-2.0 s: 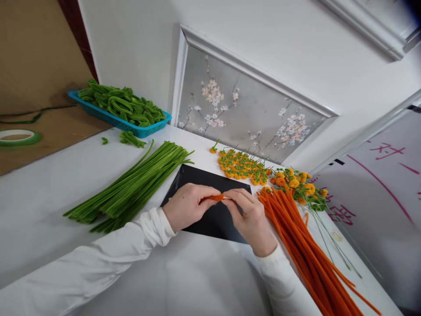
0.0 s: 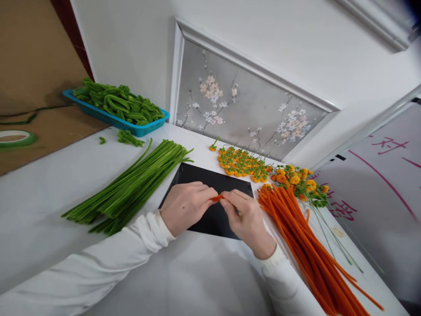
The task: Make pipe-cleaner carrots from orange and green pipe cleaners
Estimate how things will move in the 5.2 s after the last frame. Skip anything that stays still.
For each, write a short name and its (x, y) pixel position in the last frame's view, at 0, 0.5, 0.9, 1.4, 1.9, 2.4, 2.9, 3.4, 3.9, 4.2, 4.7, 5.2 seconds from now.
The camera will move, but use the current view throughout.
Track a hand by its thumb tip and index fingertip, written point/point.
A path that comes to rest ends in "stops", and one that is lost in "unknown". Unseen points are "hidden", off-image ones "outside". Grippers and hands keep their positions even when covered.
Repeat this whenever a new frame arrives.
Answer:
coiled orange pipe cleaner: (216, 198) (213, 195) (216, 195) (216, 200) (216, 200) (216, 200) (216, 200) (214, 200) (211, 204) (211, 207) (213, 207) (216, 200)
left hand: (214, 196)/(216, 199) (206, 198)/(214, 185) (207, 195)/(211, 194) (213, 202)/(216, 198) (212, 201)/(216, 202) (212, 201)/(215, 202) (211, 200)/(213, 202) (210, 199)/(209, 203) (209, 203)/(204, 210) (210, 204)/(205, 211) (212, 203)/(206, 210) (211, 199)/(209, 204)
right hand: (224, 198)/(217, 200) (227, 201)/(220, 192) (232, 198)/(229, 208) (228, 201)/(232, 215) (226, 202)/(224, 210) (225, 202)/(221, 204) (220, 205)/(219, 199) (221, 202)/(214, 202) (220, 206)/(215, 208) (222, 208)/(216, 212) (223, 206)/(218, 213) (221, 201)/(217, 201)

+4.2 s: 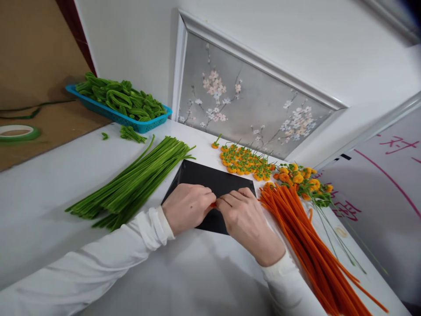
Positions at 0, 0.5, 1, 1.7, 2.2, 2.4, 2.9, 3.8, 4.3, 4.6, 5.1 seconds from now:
coiled orange pipe cleaner: (213, 205) (215, 204) (218, 198) (215, 197) (213, 200) (214, 201) (214, 202) (210, 195) (216, 194) stops
left hand: (212, 201)/(206, 208) (214, 201)/(208, 208) (213, 196)/(211, 202) (220, 202)/(222, 202) (215, 203)/(213, 211) (214, 204)/(214, 211) (214, 205)/(216, 210) (216, 201)/(213, 208) (219, 201)/(219, 199) (215, 196)/(217, 196) (215, 198)/(217, 200)
right hand: (224, 205)/(218, 209) (225, 204)/(220, 211) (223, 199)/(219, 198) (227, 200)/(222, 196) (223, 203)/(218, 202) (223, 203)/(218, 203) (223, 203)/(219, 205) (219, 199)/(214, 199) (235, 194)/(229, 189) (231, 195)/(229, 195) (231, 197)/(229, 196)

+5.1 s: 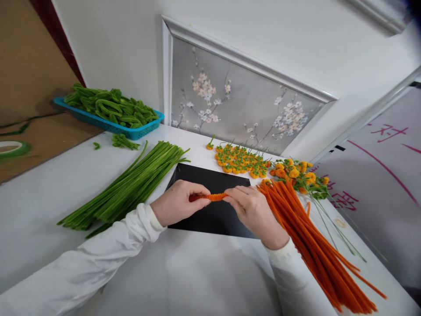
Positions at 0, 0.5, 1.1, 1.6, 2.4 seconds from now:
coiled orange pipe cleaner: (211, 197) (211, 198) (211, 197) (209, 198) (199, 196)
left hand: (209, 201)/(212, 202) (209, 201)/(208, 204) (208, 199)/(209, 201) (207, 204)/(213, 193) (205, 199)/(207, 201)

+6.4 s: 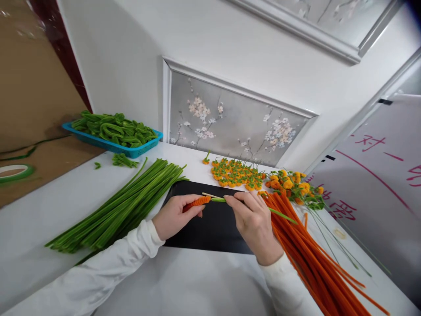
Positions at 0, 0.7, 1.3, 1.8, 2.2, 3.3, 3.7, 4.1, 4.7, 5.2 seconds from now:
coiled orange pipe cleaner: (199, 201) (197, 207) (203, 207) (203, 211) (202, 209) (207, 209) (204, 209) (204, 209) (207, 217) (200, 223)
green pipe cleaner: (253, 207) (242, 213) (243, 213) (243, 215) (229, 211) (231, 210) (229, 211) (228, 208) (220, 216) (226, 212)
left hand: (205, 205)/(205, 212) (207, 211)/(207, 209) (206, 214)/(207, 202) (205, 215)/(209, 211) (205, 214)/(207, 210) (204, 214)/(206, 205) (203, 211)/(205, 207) (203, 212)/(206, 207) (207, 218)/(205, 220) (199, 195)/(207, 207)
right hand: (236, 201)/(224, 197) (222, 211)/(214, 208) (228, 209)/(217, 206) (228, 210)/(215, 201) (228, 212)/(224, 204) (228, 210)/(225, 210) (235, 209)/(231, 211) (234, 209)/(231, 212) (225, 216)/(222, 219) (229, 212)/(224, 214)

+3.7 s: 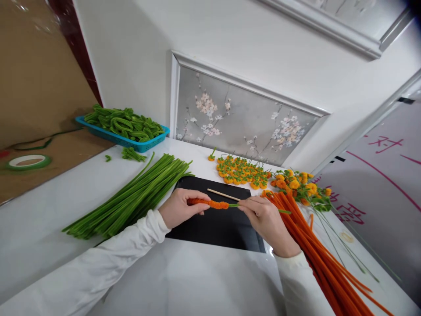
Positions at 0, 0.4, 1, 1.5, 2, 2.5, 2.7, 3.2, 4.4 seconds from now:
coiled orange pipe cleaner: (210, 204) (209, 204) (212, 211) (206, 217) (200, 221) (198, 234) (199, 234) (196, 231) (193, 206)
green pipe cleaner: (234, 206) (233, 204) (226, 211) (232, 208) (227, 210) (225, 214) (224, 215) (213, 220) (213, 202)
left hand: (208, 205)/(211, 202) (209, 206)/(212, 202) (212, 212)/(210, 214) (206, 190)/(212, 201) (216, 211)/(217, 222) (221, 215)/(222, 230) (223, 213)/(220, 234) (222, 207)/(215, 226) (202, 186)/(212, 193)
right hand: (240, 205)/(236, 207) (240, 205)/(236, 208) (230, 211)/(227, 214) (234, 208)/(229, 210) (234, 209)/(228, 206) (236, 209)/(228, 211) (233, 211)/(225, 213) (219, 218)/(214, 226) (211, 226)/(202, 225)

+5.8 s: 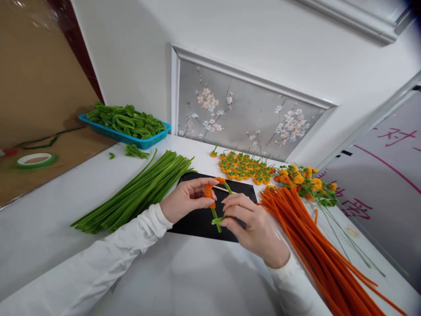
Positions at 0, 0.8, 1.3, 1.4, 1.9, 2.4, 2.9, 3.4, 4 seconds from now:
coiled orange pipe cleaner: (209, 190) (212, 191) (210, 189) (211, 189) (214, 191) (214, 193) (213, 188) (220, 191) (218, 216)
green pipe cleaner: (228, 188) (229, 189) (228, 187) (229, 186) (232, 188) (230, 192) (229, 189) (239, 197) (241, 231)
left hand: (215, 202)/(219, 184) (219, 202)/(220, 185) (217, 197)/(218, 181) (217, 198)/(219, 181) (216, 198)/(219, 182) (217, 200)/(217, 187) (216, 194)/(216, 183) (220, 199)/(220, 190) (214, 218)/(217, 216)
right hand: (223, 218)/(222, 222) (226, 214)/(227, 224) (225, 213)/(220, 211) (227, 212)/(220, 212) (225, 212)/(219, 213) (223, 218)/(218, 221) (225, 214)/(218, 212) (221, 220)/(216, 222) (235, 222)/(234, 227)

